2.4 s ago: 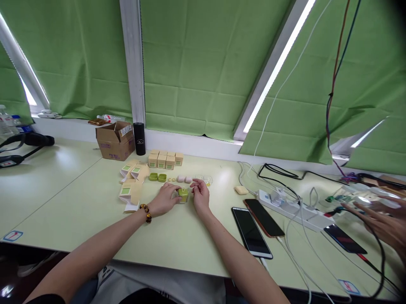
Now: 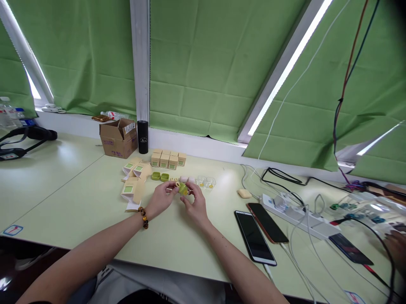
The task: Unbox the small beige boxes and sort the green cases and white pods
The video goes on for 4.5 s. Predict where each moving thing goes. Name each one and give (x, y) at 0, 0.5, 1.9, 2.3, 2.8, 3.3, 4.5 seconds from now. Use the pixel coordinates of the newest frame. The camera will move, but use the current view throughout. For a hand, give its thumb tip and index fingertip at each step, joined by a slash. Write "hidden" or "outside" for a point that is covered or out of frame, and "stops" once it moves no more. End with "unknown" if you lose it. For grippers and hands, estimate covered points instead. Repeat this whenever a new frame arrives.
green case: (183, 189) (169, 182) (168, 182) (168, 182) (168, 182) (168, 181) (178, 193)
clear plastic container: (184, 191) (184, 192) (210, 191) (210, 186) hidden hidden (211, 186)
white pod: hidden (174, 185) (172, 183) (173, 184) (173, 183) (173, 183) (182, 194)
left hand: (179, 189)/(179, 186) (168, 176)/(165, 181) (166, 176)/(165, 180) (167, 176)/(165, 181) (167, 176)/(165, 181) (167, 176)/(165, 181) (182, 191)/(184, 192)
right hand: (183, 197)/(185, 183) (184, 194)/(187, 183) (209, 190)/(213, 189) (210, 188)/(215, 182) (204, 193)/(199, 190) (204, 190)/(201, 185) (184, 200)/(183, 187)

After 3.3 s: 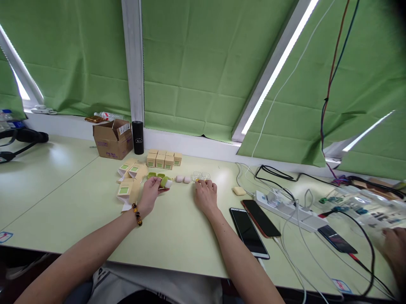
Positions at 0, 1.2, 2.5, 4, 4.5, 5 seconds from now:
green case: (164, 182) (174, 193) (177, 186) (176, 189) stops
white pod: (169, 183) (177, 194) hidden (177, 191) stops
left hand: (162, 177)/(161, 181) (178, 190)/(180, 191) (178, 191)/(179, 187) (174, 194)/(181, 187) (175, 195)/(183, 188) (174, 195)/(181, 191)
right hand: (200, 189)/(197, 184) (180, 200)/(178, 187) (178, 195)/(182, 181) (180, 191)/(178, 182) (181, 190)/(176, 185) (182, 189)/(175, 185)

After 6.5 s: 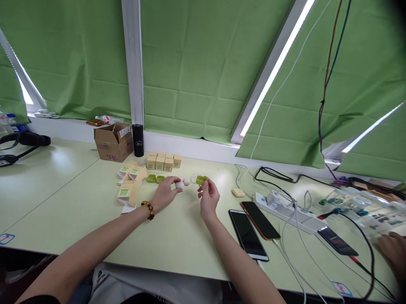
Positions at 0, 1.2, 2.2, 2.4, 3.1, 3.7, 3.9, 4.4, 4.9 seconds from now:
green case: (201, 180) (188, 184) (175, 192) (175, 192) (176, 195) (175, 196) (176, 193) (174, 194) (174, 198)
left hand: (182, 188)/(181, 181) (172, 188)/(170, 190) (169, 189)/(167, 195) (170, 190)/(171, 201) (170, 195)/(173, 193) (172, 195)/(170, 199) (173, 196)/(173, 187) (173, 198)/(175, 187) (173, 201)/(177, 192)
right hand: (206, 181)/(204, 178) (191, 188)/(191, 179) (177, 198)/(175, 191) (179, 196)/(177, 194) (179, 194)/(177, 188) (174, 201)/(174, 189) (175, 199)/(178, 183) (179, 200)/(176, 191) (180, 199)/(175, 195)

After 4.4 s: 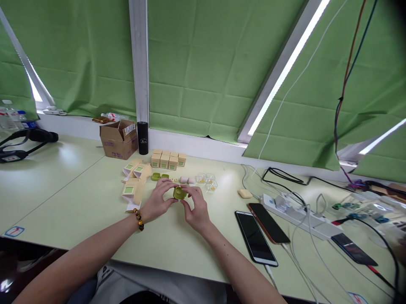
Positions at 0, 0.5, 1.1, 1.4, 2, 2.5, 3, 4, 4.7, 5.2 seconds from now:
green case: (180, 193) (179, 197) (181, 197) (181, 195) (171, 182) (162, 176) (161, 177) (164, 186) stops
small yellow clip: hidden hidden hidden hidden (185, 198) (179, 186) (175, 185) (174, 185) hidden hidden
left hand: (178, 197)/(180, 186) (178, 200)/(182, 191) (177, 198)/(183, 190) (177, 198)/(182, 188) (171, 188)/(169, 175) (160, 173)/(163, 179) (161, 174)/(159, 180) (163, 190)/(162, 194) (160, 190)/(163, 187) (157, 188)/(162, 188)
right hand: (184, 199)/(182, 190) (186, 198)/(180, 194) (187, 197)/(180, 198) (187, 199)/(181, 199) (191, 199)/(184, 199) (183, 187)/(180, 189) (179, 185)/(176, 187) (176, 196)/(174, 191) stops

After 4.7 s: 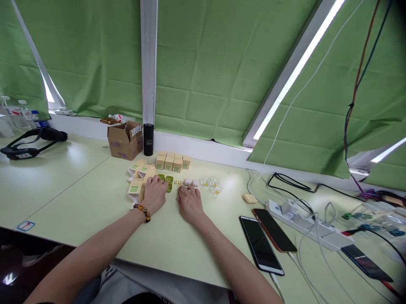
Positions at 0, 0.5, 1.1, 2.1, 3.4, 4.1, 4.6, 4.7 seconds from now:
small beige box: (186, 162) (186, 162) (186, 162) (186, 162) (188, 162) (183, 195) (183, 200) (183, 201)
left hand: (164, 191)/(168, 189) (161, 189)/(166, 189) (161, 189)/(167, 189) (165, 163)/(168, 158) (190, 165)/(192, 161) (181, 189)/(176, 183) (179, 202)/(180, 188) (176, 197)/(178, 187)
right hand: (180, 198)/(178, 191) (180, 198)/(178, 192) (181, 197)/(178, 191) (173, 210)/(178, 215) (172, 211)/(177, 214) (191, 195)/(184, 194) (187, 209)/(186, 196) (188, 208)/(187, 195)

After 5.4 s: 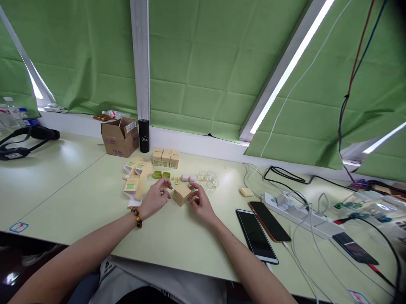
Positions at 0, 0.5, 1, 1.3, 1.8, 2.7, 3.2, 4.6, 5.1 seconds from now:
small beige box: (182, 193) (185, 193) (182, 187) (179, 189) (181, 194) (182, 194) (182, 195) (179, 193) (165, 179)
left hand: (168, 194)/(170, 187) (165, 191)/(169, 183) (182, 200)/(179, 180) (178, 197)/(178, 182) (176, 201)/(181, 189) (174, 200)/(178, 184) (175, 201)/(181, 184) (169, 197)/(187, 185) (163, 186)/(173, 171)
right hand: (189, 200)/(189, 185) (190, 197)/(192, 182) (182, 192)/(187, 180) (182, 192)/(186, 181) (184, 197)/(187, 181) (196, 187)/(202, 178) (202, 187)/(200, 179) (187, 191)/(188, 195) (200, 185)/(200, 189)

